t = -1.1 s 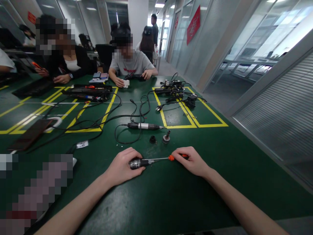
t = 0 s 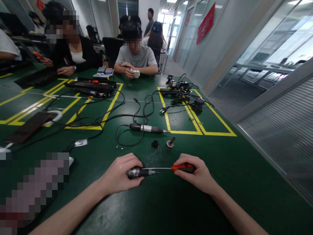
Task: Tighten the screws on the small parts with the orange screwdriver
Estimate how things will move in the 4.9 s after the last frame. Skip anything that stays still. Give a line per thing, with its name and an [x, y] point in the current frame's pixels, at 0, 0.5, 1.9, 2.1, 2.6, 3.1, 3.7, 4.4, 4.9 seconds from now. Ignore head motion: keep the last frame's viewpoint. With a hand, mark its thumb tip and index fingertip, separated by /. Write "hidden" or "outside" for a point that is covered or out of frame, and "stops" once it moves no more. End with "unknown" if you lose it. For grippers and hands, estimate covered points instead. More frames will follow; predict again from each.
orange and black screwdriver: [174, 168] [175, 168] [174, 165] [174, 165] [173, 164] [174, 165] [175, 164] [171, 162] [177, 161]
silver and black cylindrical tool part: [135, 173] [137, 175] [136, 172] [137, 171] [141, 170] [136, 168] [136, 168] [135, 167] [141, 167]
left hand: [141, 175]/[143, 171] [144, 177]/[144, 173] [141, 174]/[140, 169] [141, 175]/[139, 169] [157, 179]/[145, 160] [170, 162]/[151, 153] [188, 174]/[166, 158] [145, 174]/[141, 156] [148, 169]/[148, 165]
right hand: [174, 172]/[173, 169] [176, 166]/[177, 162] [175, 161]/[176, 164] [176, 163]/[177, 164] [175, 166]/[173, 164] [176, 166]/[173, 165] [175, 169]/[174, 166] [174, 158]/[170, 160] [180, 151]/[176, 157]

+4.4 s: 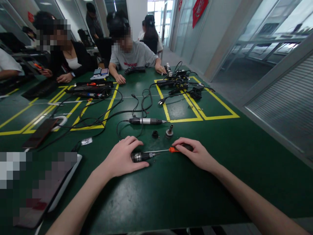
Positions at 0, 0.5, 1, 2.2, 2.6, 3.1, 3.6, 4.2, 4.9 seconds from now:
left hand: [148, 163]/[143, 147] [150, 159]/[150, 155] [149, 159]/[151, 156] [148, 156]/[149, 156] [148, 156]/[148, 155] [149, 157]/[148, 156] [148, 157]/[148, 156] [148, 160]/[148, 155] [149, 161]/[149, 157]
right hand: [174, 146]/[171, 148] [179, 139]/[177, 145] [179, 139]/[180, 146] [179, 140]/[178, 144] [177, 143]/[176, 145] [174, 152]/[177, 148] [175, 151]/[177, 149] [175, 152]/[176, 154] [175, 158]/[173, 153]

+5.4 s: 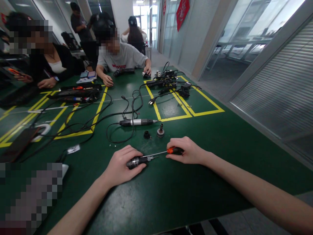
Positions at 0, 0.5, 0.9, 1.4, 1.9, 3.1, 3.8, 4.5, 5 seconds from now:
right hand: [167, 157]/[168, 153] [166, 157]/[165, 153] [167, 156]/[163, 151] [167, 157]/[163, 151] [168, 155]/[162, 149] [168, 151]/[167, 150] [169, 149]/[166, 146] [168, 148]/[168, 146] [171, 144]/[170, 147]

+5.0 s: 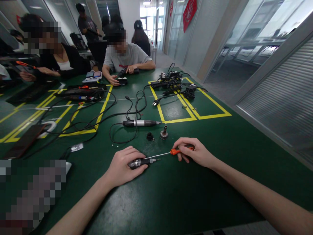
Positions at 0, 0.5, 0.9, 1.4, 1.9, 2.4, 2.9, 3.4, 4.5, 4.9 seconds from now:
right hand: [174, 147]/[172, 150] [174, 148]/[171, 150] [173, 152]/[170, 148] [175, 151]/[173, 149] [176, 147]/[172, 147] [174, 151]/[171, 143] [175, 145]/[172, 147] stops

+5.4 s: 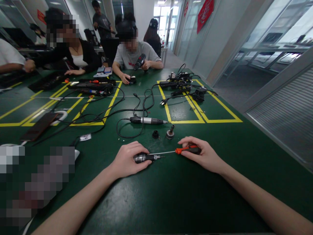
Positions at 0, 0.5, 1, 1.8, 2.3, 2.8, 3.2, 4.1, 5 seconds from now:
left hand: [150, 160]/[149, 156] [150, 162]/[149, 158] [149, 161]/[149, 158] [150, 162]/[149, 158] [150, 160]/[149, 158] [148, 158]/[149, 157] [146, 155]/[149, 157] [149, 164]/[148, 157] [147, 165]/[145, 160]
right hand: [179, 151]/[176, 147] [180, 150]/[177, 145] [180, 151]/[177, 146] [181, 147]/[178, 149] [181, 147]/[177, 147] [180, 144]/[176, 145] [181, 143]/[176, 146] [181, 144]/[177, 148] [182, 145]/[178, 149]

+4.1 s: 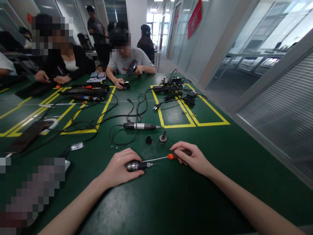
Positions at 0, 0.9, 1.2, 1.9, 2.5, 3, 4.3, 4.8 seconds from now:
right hand: [173, 150]/[170, 153] [175, 150]/[171, 154] [173, 156]/[174, 156] [172, 153]/[171, 155] [171, 156]/[170, 153] [171, 155]/[170, 154] [172, 151]/[170, 154] [174, 149]/[172, 155]

